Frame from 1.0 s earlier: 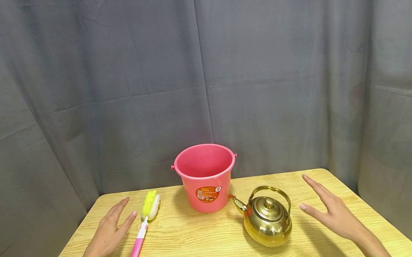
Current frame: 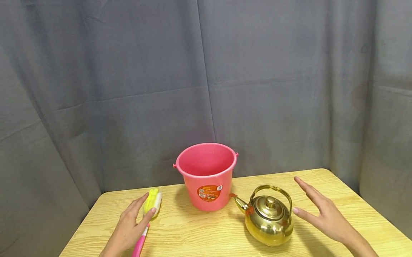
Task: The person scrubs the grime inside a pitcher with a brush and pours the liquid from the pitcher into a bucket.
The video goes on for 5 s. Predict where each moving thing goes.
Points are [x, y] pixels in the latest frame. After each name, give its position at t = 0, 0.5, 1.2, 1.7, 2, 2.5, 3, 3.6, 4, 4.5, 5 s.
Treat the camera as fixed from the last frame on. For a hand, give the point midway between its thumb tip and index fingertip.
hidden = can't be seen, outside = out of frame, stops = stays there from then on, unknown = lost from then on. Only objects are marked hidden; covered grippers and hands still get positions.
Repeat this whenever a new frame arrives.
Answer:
left hand: [156, 196] [166, 194] [179, 196] [188, 196] [195, 196] [201, 195] [209, 197] [217, 199] stops
right hand: [290, 189] [286, 191] [281, 195] [276, 198] [275, 199] [275, 200] [274, 201] stops

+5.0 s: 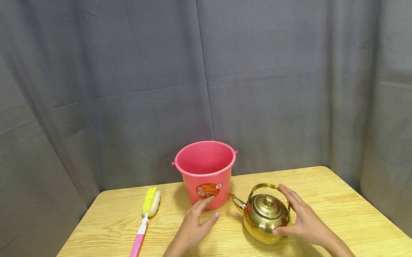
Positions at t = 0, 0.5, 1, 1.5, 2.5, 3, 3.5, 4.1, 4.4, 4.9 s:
left hand: [217, 200] [220, 200] [225, 201] [230, 199] [242, 197] [247, 197] [255, 196] [262, 197] [266, 197] [268, 198]

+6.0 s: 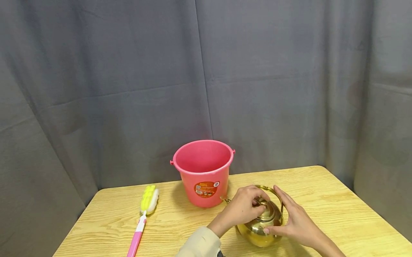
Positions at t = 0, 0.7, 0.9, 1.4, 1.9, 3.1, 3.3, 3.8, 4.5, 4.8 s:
gold teapot lid with knob: [263, 209] [263, 209] [263, 208] [262, 203] [249, 200] [204, 205] [198, 207] [186, 214] [178, 228] [179, 230]
left hand: [264, 199] [265, 198] [264, 198] [261, 193] [247, 191] [206, 197] [200, 199] [189, 204] [182, 219] [183, 221]

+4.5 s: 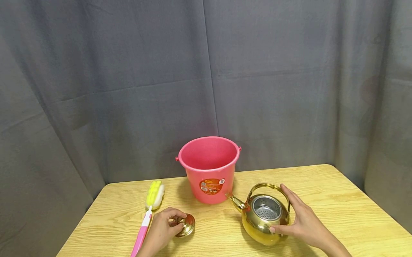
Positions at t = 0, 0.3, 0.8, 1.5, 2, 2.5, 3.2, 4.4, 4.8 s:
left hand: [187, 215] [188, 217] [190, 220] [191, 221] [191, 220] [193, 211] [212, 204] [237, 203] [244, 203]

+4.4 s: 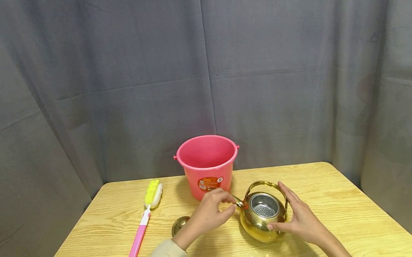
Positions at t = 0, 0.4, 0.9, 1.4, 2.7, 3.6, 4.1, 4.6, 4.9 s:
left hand: [234, 201] [242, 201] [252, 201] [260, 205] [263, 212] [263, 213] [263, 212] [263, 210] [263, 208]

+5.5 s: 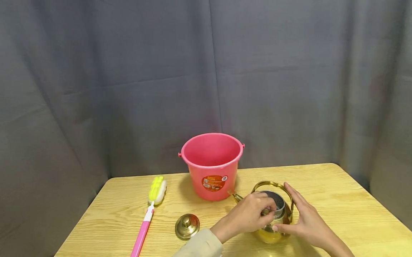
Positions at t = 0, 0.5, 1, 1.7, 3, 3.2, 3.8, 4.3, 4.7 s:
silver metal tea strainer: [273, 204] [273, 202] [273, 200] [265, 196] [242, 192] [237, 192] [224, 199] [222, 210] [221, 214]
left hand: [271, 208] [270, 206] [270, 205] [265, 202] [243, 197] [238, 197] [227, 203] [226, 215] [224, 218]

